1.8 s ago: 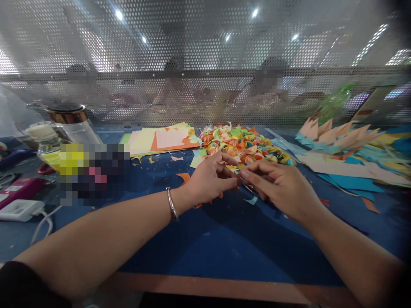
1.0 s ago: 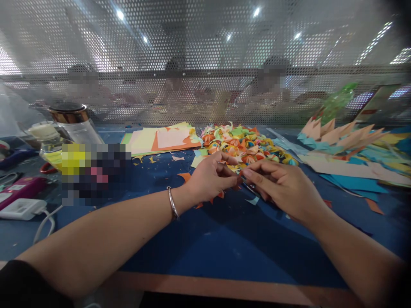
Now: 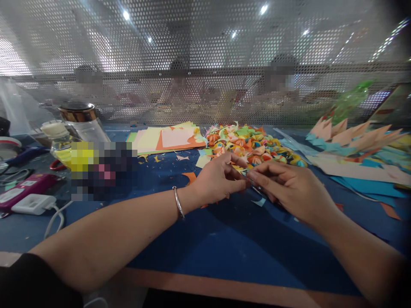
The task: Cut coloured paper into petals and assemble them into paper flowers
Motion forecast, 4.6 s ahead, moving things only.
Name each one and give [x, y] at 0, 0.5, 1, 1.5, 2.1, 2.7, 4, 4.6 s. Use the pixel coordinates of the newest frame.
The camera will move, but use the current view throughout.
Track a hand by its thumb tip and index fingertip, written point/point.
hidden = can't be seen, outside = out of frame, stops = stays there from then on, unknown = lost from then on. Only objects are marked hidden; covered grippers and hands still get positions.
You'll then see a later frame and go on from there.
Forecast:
small peach paper petal: [242, 174] [242, 173] [242, 170] [231, 158] [232, 160] [229, 158] [234, 163] [234, 165]
left hand: [260, 187]/[243, 169] [257, 188]/[245, 169] [257, 182]/[241, 166] [235, 160]/[226, 155] [236, 163]/[227, 158] [235, 160]/[225, 156] [240, 166]/[229, 160] [242, 167]/[230, 161]
right hand: [248, 173]/[249, 184] [250, 171]/[251, 182] [253, 169]/[254, 180] [251, 177]/[256, 184] [250, 187]/[253, 189] [246, 193]/[250, 197] [245, 190]/[254, 196] [245, 186]/[249, 192]

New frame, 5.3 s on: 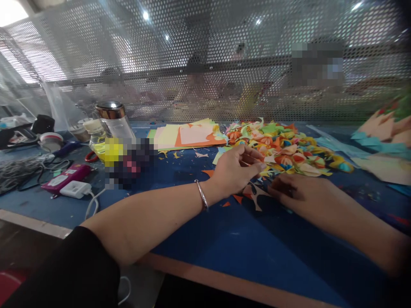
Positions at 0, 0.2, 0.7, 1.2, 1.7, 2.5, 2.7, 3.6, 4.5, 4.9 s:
thin blue brush: hidden hidden hidden hidden [299, 155] [348, 160] [348, 160] [344, 161] [341, 162] [338, 161]
small peach paper petal: [262, 164] [262, 161] [252, 156] [244, 151] [248, 153] [260, 162] [261, 163] [272, 166] [277, 166] [278, 166]
left hand: [273, 169]/[258, 160] [272, 167]/[258, 159] [256, 158]/[246, 151] [247, 152]/[240, 148] [246, 147]/[237, 146] [271, 165]/[253, 153] [273, 166]/[255, 159] [283, 170]/[270, 165] [284, 166]/[273, 170] [288, 168]/[286, 163]
right hand: [269, 190]/[275, 197] [270, 191]/[276, 196] [273, 190]/[282, 194] [277, 181]/[284, 184] [277, 167]/[281, 162] [325, 146]/[318, 162] [323, 146]/[315, 161] [318, 146]/[309, 158] [321, 146]/[312, 160] [315, 149]/[308, 164]

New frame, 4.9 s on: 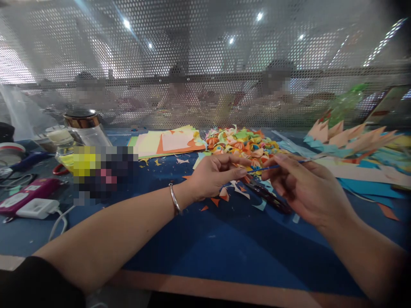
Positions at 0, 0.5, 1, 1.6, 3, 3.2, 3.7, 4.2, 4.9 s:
thin blue brush: [286, 164] [284, 166] [281, 169] [281, 170] [279, 172] [281, 171] [284, 171] [291, 166] [279, 171]
small peach paper petal: [245, 170] [242, 171] [240, 174] [237, 173] [238, 177] [239, 176] [239, 178] [233, 175] [228, 171]
left hand: [252, 172]/[251, 167] [247, 175]/[243, 171] [248, 180]/[240, 171] [242, 175]/[237, 166] [238, 182]/[239, 174] [239, 180]/[238, 174] [243, 180]/[239, 175] [236, 177]/[232, 172] [229, 174]/[229, 167]
right hand: [270, 155]/[267, 167] [259, 161]/[263, 179] [254, 166]/[259, 182] [253, 168]/[264, 187] [250, 172]/[261, 188] [251, 173]/[261, 186] [252, 171]/[263, 186] [260, 165]/[274, 183] [257, 180]/[278, 188]

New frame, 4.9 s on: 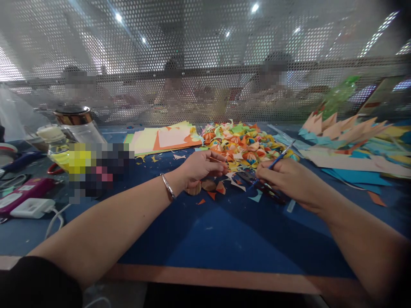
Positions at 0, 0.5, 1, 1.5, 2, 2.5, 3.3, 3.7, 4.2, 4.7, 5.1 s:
thin blue brush: [274, 163] [270, 160] [270, 160] [271, 160] [271, 160] [271, 160] [303, 154] stops
small peach paper petal: [224, 165] [225, 166] [229, 178] hidden hidden hidden [232, 167] [234, 169] stops
left hand: [225, 168]/[224, 161] [226, 168]/[225, 163] [229, 183]/[229, 185] [221, 183]/[225, 183] [222, 185]/[228, 185] [226, 187]/[229, 186] [234, 165]/[232, 161] [236, 165]/[232, 161] [236, 166]/[232, 162] stops
right hand: [252, 173]/[272, 180] [246, 171]/[270, 183] [243, 169]/[254, 182] [243, 167]/[258, 180] [242, 167]/[256, 180] [241, 166]/[260, 182] [262, 156]/[265, 166] [266, 154]/[268, 165] [263, 154]/[264, 164] stops

